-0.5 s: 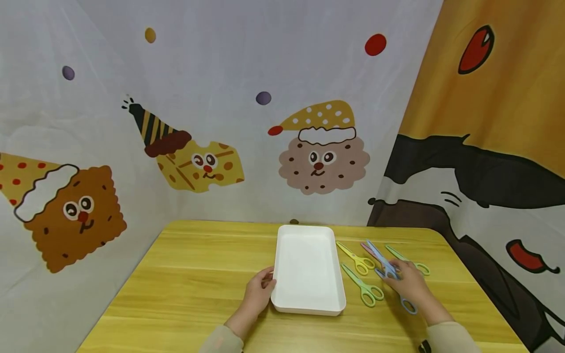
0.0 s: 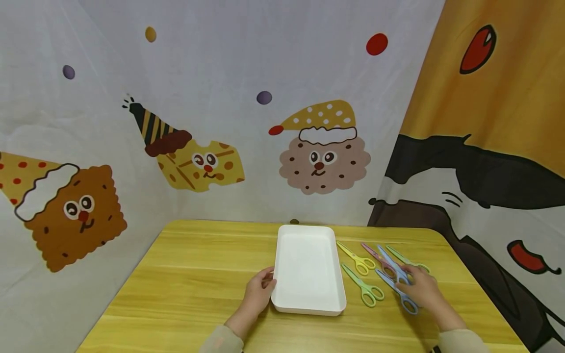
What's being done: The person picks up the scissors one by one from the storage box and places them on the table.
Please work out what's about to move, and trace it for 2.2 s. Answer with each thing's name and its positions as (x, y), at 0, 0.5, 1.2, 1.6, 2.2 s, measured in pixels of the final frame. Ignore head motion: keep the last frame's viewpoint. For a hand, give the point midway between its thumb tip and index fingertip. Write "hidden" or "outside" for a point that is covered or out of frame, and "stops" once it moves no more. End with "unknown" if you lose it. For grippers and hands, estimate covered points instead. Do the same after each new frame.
light blue scissors: (394, 267) (402, 270) (418, 278) (425, 283) (429, 292)
right hand: (402, 277) (408, 281) (426, 289) (432, 294) (436, 305)

